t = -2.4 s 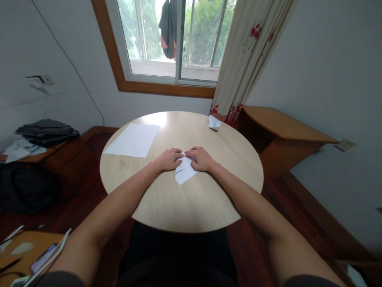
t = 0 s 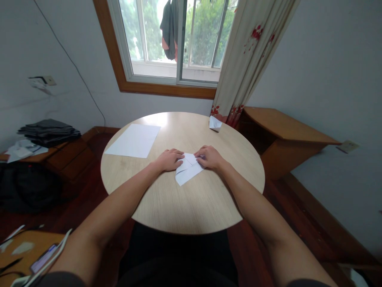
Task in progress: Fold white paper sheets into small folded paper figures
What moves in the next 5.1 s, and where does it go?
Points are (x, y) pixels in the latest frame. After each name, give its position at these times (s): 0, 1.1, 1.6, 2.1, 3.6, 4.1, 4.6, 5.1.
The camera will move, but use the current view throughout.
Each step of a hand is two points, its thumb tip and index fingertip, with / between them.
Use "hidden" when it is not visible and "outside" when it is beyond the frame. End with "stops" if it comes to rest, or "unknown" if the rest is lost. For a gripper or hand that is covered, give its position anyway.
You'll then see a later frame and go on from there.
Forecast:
right hand: (198, 159)/(194, 158) (205, 156)/(202, 156) (199, 157)/(199, 158) (196, 160)/(197, 158) (191, 165)/(194, 166) (192, 165)/(194, 166) (192, 165)/(194, 166) (192, 150)/(197, 157)

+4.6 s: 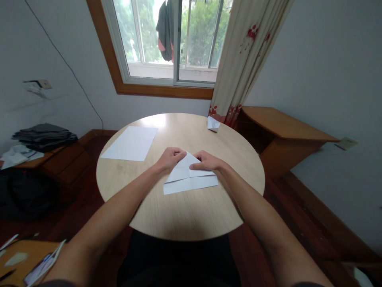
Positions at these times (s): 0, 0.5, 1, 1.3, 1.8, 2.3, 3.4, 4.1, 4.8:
white folded paper sheet: (189, 175) (191, 177) (190, 180) (191, 181) (189, 175) (188, 175) (196, 169) (191, 177) (191, 177)
left hand: (187, 153)/(185, 158) (189, 154)/(186, 159) (190, 157)/(188, 160) (191, 157)/(188, 160) (187, 152)/(185, 155) (187, 149)/(184, 155) (192, 170)/(188, 167) (190, 154)/(186, 159) (191, 163)/(182, 167)
right hand: (190, 168)/(192, 168) (190, 153)/(195, 160) (191, 155)/(194, 160) (191, 156)/(193, 160) (187, 164)/(190, 166) (188, 169)/(190, 169) (196, 164)/(198, 165) (191, 171)/(193, 170) (191, 171)/(193, 171)

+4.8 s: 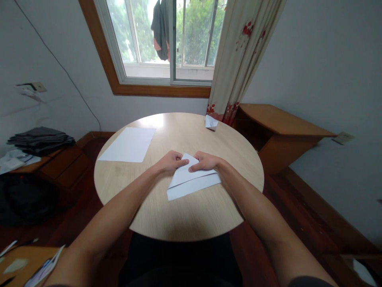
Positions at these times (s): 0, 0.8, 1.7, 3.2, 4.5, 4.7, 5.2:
white folded paper sheet: (190, 177) (188, 178) (183, 169) (181, 165) (193, 165) stops
left hand: (190, 162)/(181, 167) (187, 155)/(184, 158) (180, 149)/(176, 152) (177, 146)/(173, 150) (188, 162)/(184, 165) (188, 163)/(184, 166) (187, 157)/(184, 162)
right hand: (190, 171)/(192, 171) (188, 159)/(193, 164) (193, 155)/(199, 163) (199, 151)/(205, 159) (193, 154)/(193, 155) stops

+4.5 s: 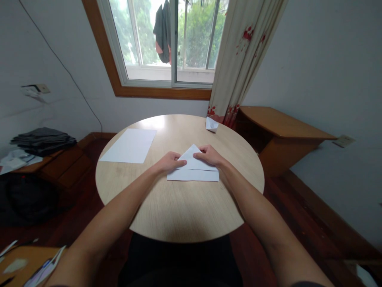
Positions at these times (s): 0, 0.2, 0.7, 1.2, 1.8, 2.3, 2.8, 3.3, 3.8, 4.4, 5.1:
white folded paper sheet: (193, 167) (193, 168) (194, 167) (190, 172) (191, 174) (189, 176) (190, 176) (194, 172) (194, 174) (194, 174) (199, 172)
left hand: (188, 163)/(184, 166) (189, 164)/(184, 167) (187, 158)/(184, 163) (186, 155)/(184, 160) (185, 157)/(184, 161) (186, 157)/(185, 160) (187, 157)/(186, 161) (188, 159)/(185, 164) stops
right hand: (193, 156)/(194, 157) (193, 156)/(193, 157) (193, 155)/(194, 156) (188, 162)/(189, 162) (189, 163)/(190, 163) (188, 164)/(190, 165) (189, 160)/(190, 161) (192, 155)/(196, 157) (192, 155)/(194, 158) (192, 157)/(194, 159) (196, 155)/(199, 157)

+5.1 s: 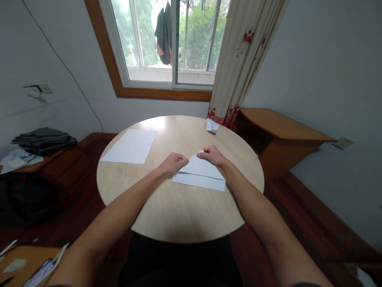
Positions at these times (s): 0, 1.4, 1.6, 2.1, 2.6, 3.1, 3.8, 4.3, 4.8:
white folded paper sheet: (199, 173) (205, 170) (205, 170) (206, 170) (207, 169) (208, 169) (202, 171) (199, 173) (196, 176)
right hand: (197, 155)/(199, 158) (203, 152)/(205, 155) (204, 153)/(206, 155) (205, 152)/(206, 154) (205, 152)/(207, 154) (206, 152)/(208, 153) (201, 154)/(204, 156) (198, 155)/(200, 157) (193, 159)/(196, 160)

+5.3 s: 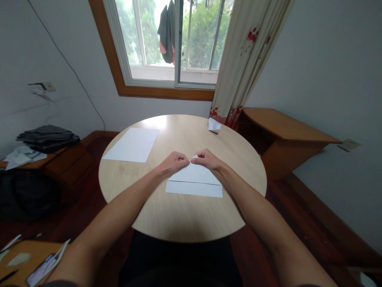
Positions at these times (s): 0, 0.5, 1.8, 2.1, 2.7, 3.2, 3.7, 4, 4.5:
white folded paper sheet: (195, 179) (204, 172) (195, 178) (194, 179) (193, 171) (191, 158) (190, 161) (192, 161) (189, 163)
left hand: (188, 163)/(186, 168) (189, 165)/(185, 169) (189, 156)/(186, 163) (187, 155)/(184, 161) (182, 150)/(180, 156) (187, 158)/(184, 160) (184, 160)/(182, 151) (189, 166)/(189, 156) (190, 172)/(188, 158)
right hand: (191, 163)/(196, 164) (202, 152)/(205, 156) (194, 163)/(197, 165) (194, 164)/(197, 166) (205, 156)/(208, 160) (208, 147)/(210, 151) (200, 156)/(201, 157) (199, 158)/(197, 150) (193, 161)/(188, 158)

